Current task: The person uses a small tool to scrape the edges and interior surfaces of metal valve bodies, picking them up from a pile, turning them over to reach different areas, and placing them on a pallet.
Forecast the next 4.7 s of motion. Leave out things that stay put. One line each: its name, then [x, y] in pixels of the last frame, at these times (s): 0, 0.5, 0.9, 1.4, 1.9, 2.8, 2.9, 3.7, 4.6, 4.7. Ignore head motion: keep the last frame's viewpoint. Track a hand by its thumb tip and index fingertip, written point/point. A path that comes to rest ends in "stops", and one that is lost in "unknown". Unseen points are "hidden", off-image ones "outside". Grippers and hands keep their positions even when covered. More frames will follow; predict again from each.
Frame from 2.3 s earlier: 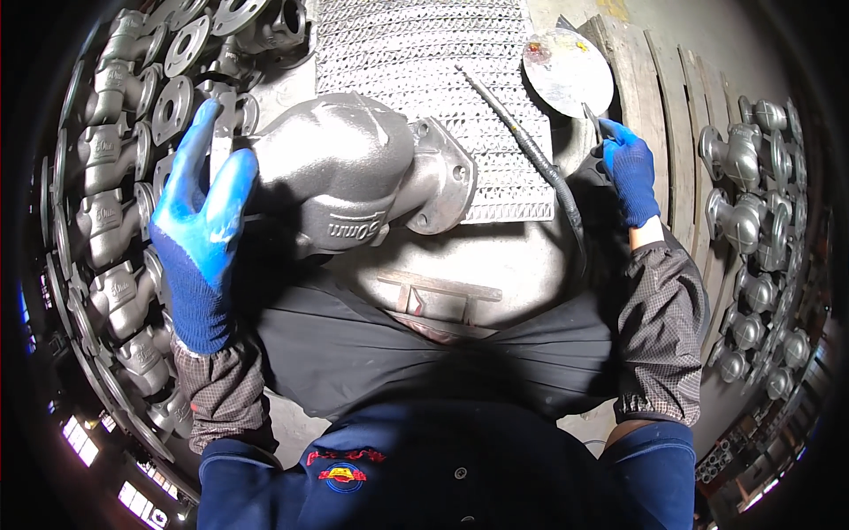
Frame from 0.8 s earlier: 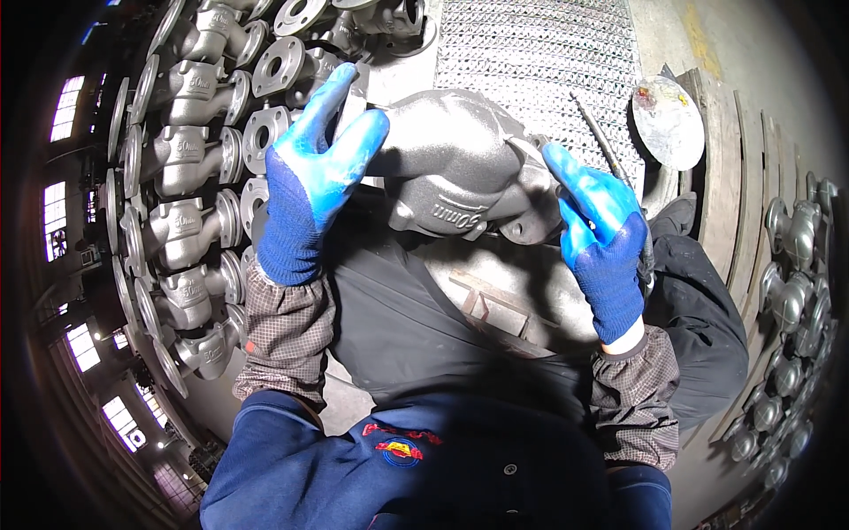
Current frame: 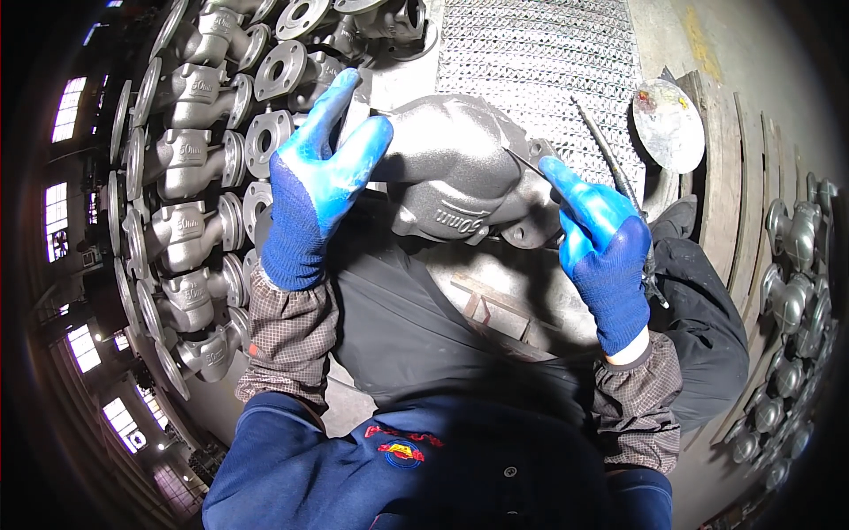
gray cast metal valve body: [451, 166] [452, 166] [453, 165] [453, 164] [448, 166] [432, 170] [432, 170] [472, 172] [492, 175] [490, 177]
thin flat metal scraper: [537, 172] [545, 159] [538, 168] [559, 114] hidden hidden hidden [570, 244] [550, 278] [549, 281]
left hand: [382, 125]/[348, 83] [384, 127]/[352, 85] [382, 125]/[348, 83] [382, 125]/[351, 79] [373, 127]/[346, 84] [352, 149]/[335, 97] [353, 148]/[335, 98] [397, 187]/[369, 116] [402, 175]/[391, 120] [392, 160]/[385, 114]
right hand: [583, 209]/[552, 165] [589, 203]/[562, 155] [573, 201]/[552, 161] [537, 117]/[544, 82] [549, 122]/[553, 105] [522, 141]/[518, 100] [520, 160]/[510, 119] [586, 210]/[572, 201] [578, 241]/[578, 228] [580, 236]/[580, 223]

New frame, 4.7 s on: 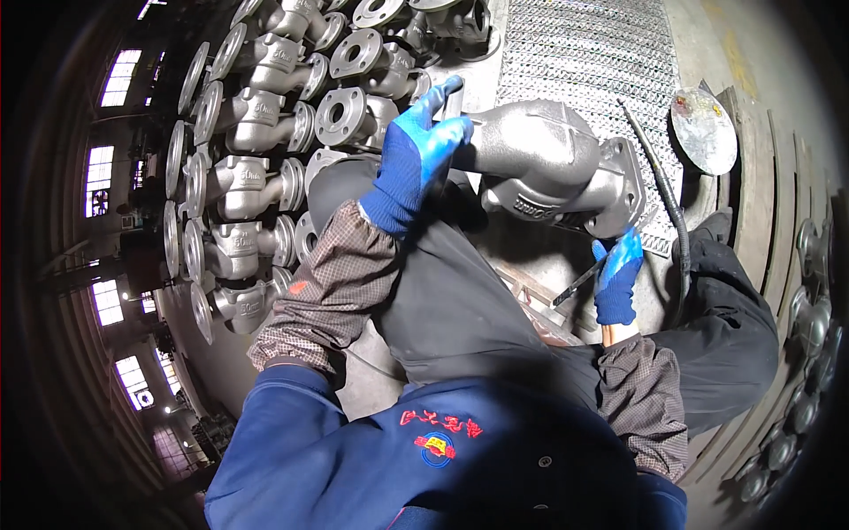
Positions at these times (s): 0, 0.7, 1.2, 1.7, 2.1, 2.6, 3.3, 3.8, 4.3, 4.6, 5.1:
gray cast metal valve body: [544, 159] [564, 165] [566, 159] [564, 157] [561, 155] [564, 151] [568, 150] [561, 147] [568, 143] [557, 140] [555, 138]
thin flat metal scraper: [590, 274] [669, 233] [559, 135] [531, 146] [527, 145] [524, 145] [524, 133] [544, 171] [586, 159] [575, 169] [574, 161]
left hand: [462, 123]/[457, 88] [551, 170]/[526, 75] [553, 174]/[538, 78] [535, 172]/[522, 79] [531, 178]/[514, 84] [529, 177]/[516, 82] [521, 176]/[509, 83] [528, 176]/[512, 80] [561, 170]/[540, 72] stops
right hand: [622, 232]/[622, 221] [693, 214]/[684, 194] [570, 172]/[566, 133] [562, 190]/[546, 140] [556, 193]/[541, 138] [556, 193]/[543, 145] [548, 182]/[536, 135] [565, 207]/[549, 167] [608, 219]/[597, 177] [601, 223]/[586, 182] [592, 213]/[591, 166]

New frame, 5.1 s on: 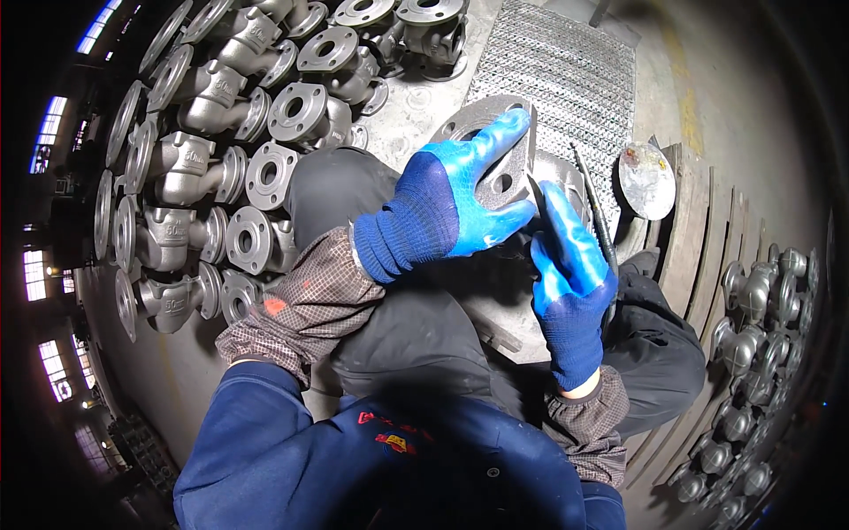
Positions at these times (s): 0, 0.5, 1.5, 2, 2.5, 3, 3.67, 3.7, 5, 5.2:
gray cast metal valve body: [528, 176] [530, 179] [529, 183] [542, 194] [546, 199] [545, 200] [536, 189] [537, 189] [545, 192] [544, 191]
thin flat metal scraper: [539, 199] [546, 200] [541, 213] [581, 213] [597, 202] [590, 195] [571, 209] [565, 210] [552, 217] [545, 219]
left hand: [529, 206]/[525, 118] [526, 214]/[528, 118] [531, 209]/[533, 120] [538, 213]/[539, 118] [550, 214]/[546, 118] [549, 210]/[546, 118] [540, 216]/[537, 120] [538, 218]/[535, 120] [525, 228]/[540, 132] [522, 228]/[537, 132]
right hand: [547, 246]/[554, 205] [560, 250]/[559, 201] [546, 266]/[548, 240] [612, 269]/[592, 212] [655, 242]/[595, 182] [649, 229]/[589, 177] [601, 267]/[587, 205] [594, 266]/[579, 206] [578, 267]/[564, 213] [574, 266]/[559, 214]

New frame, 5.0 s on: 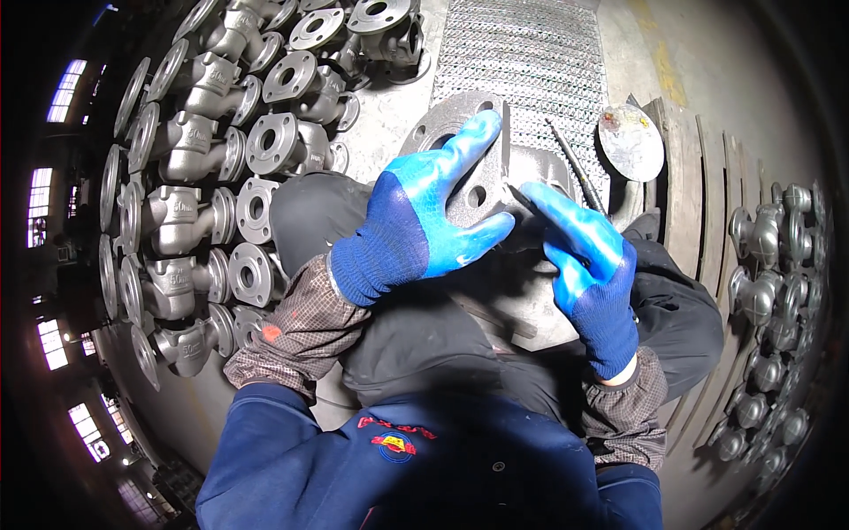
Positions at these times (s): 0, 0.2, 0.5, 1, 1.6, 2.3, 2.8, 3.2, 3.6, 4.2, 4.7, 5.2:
gray cast metal valve body: [511, 179] [509, 178] [510, 181] [500, 178] [522, 199] [530, 206] [518, 212] [537, 207] [541, 210] [559, 192] [528, 200] [464, 207]
thin flat metal scraper: [525, 203] [518, 206] [559, 201] [605, 200] [583, 222] [594, 225] [619, 200] [621, 133] [622, 184] [618, 245] [612, 282] [547, 280]
left hand: [499, 220]/[492, 119] [496, 219]/[489, 119] [491, 219]/[483, 116] [492, 208]/[467, 104] [517, 210]/[527, 134] [514, 198]/[513, 162] [484, 152]/[476, 120] [492, 182]/[492, 154] [519, 226]/[509, 176] [577, 235]/[584, 193] [435, 149]/[458, 157] [380, 173]/[366, 138]
right hand: [563, 248]/[535, 197] [559, 248]/[531, 199] [565, 224]/[558, 172] [576, 206]/[565, 154] [552, 210]/[554, 186] [567, 210]/[559, 206] [597, 200]/[588, 175] [601, 136]/[593, 126] [661, 184]/[660, 159] [668, 199]/[672, 169] [632, 217]/[622, 213] [557, 207]/[557, 189]

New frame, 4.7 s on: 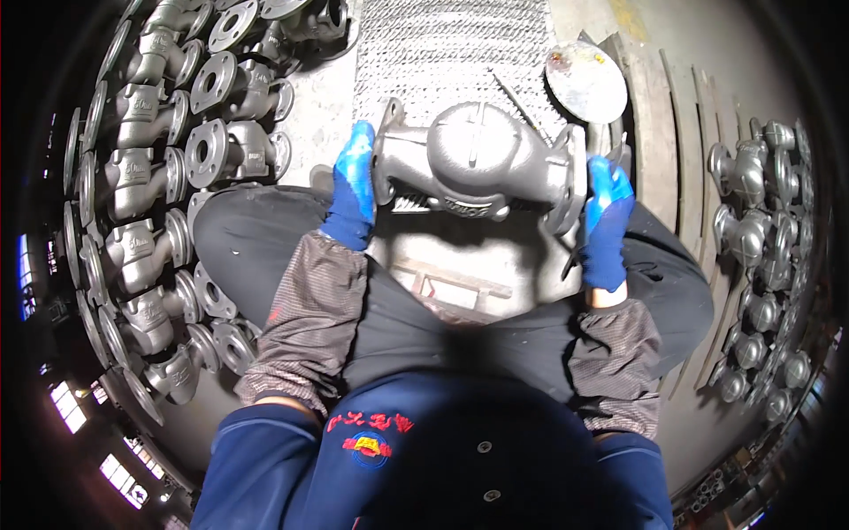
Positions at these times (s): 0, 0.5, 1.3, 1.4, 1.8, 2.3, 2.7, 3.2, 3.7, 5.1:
gray cast metal valve body: [478, 159] [400, 186] [416, 192] [425, 187] [497, 137] [459, 150] [463, 164] [738, 281] [744, 308] hidden
thin flat metal scraper: [584, 238] [514, 240] [584, 111] [573, 94] [606, 55] [573, 55] hidden hidden hidden [712, 128]
left hand: [368, 121]/[396, 123] [293, 167]/[276, 131] [403, 175]/[338, 97] [422, 175]/[372, 95] [328, 82]/[354, 62] [378, 109]/[388, 81] [382, 138]/[384, 139] [726, 209]/[705, 216] [743, 329]/[740, 328] [380, 80]/[375, 73]
right hand: [599, 165]/[588, 162] [515, 161]/[513, 141] [562, 107]/[534, 103] [549, 100]/[511, 93] [575, 77]/[547, 59] [561, 93]/[536, 59] [537, 119]/[526, 101] [763, 256]/[750, 246] [762, 321]/[761, 313] [730, 65]/[660, 40]

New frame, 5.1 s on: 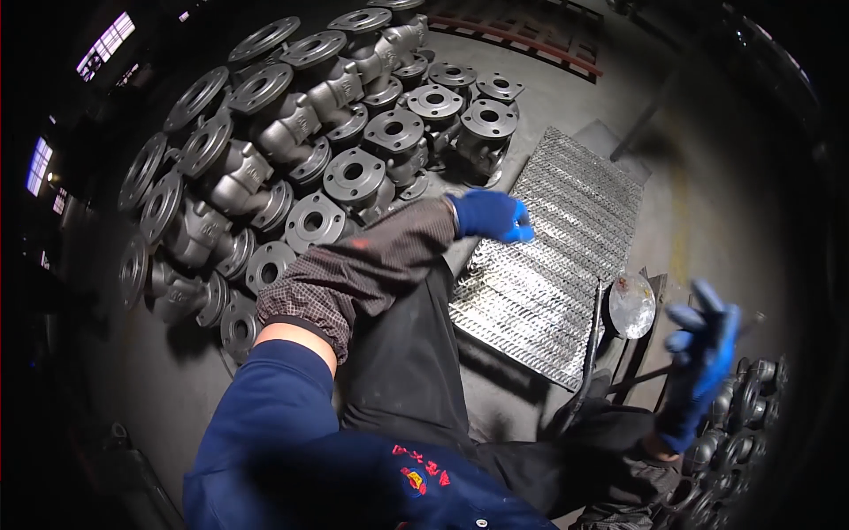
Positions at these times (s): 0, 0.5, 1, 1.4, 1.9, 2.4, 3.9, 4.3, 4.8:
thin flat metal scraper: [703, 351] [617, 333] [541, 315] [504, 309] [458, 301] [589, 274] [645, 358] [604, 328] [590, 276]
gray cast metal valve body: [480, 142] [491, 139] [454, 208] [445, 233] [438, 223] [502, 238] [568, 336] [519, 298] [543, 255]
left hand: [526, 240]/[520, 230] [496, 142]/[508, 114] [452, 229]/[477, 193] [449, 188]/[446, 190] [438, 173]/[427, 182] [490, 175]/[484, 189] [561, 286]/[567, 281] [513, 227]/[510, 225] [516, 283]/[550, 223]
right hand: [727, 316]/[697, 297] [547, 337]/[515, 341] [545, 278]/[512, 289] [473, 244]/[472, 243] [487, 223]/[471, 229] [573, 264]/[569, 230] [612, 366]/[618, 338] [565, 333]/[572, 302] [572, 258]/[561, 242]

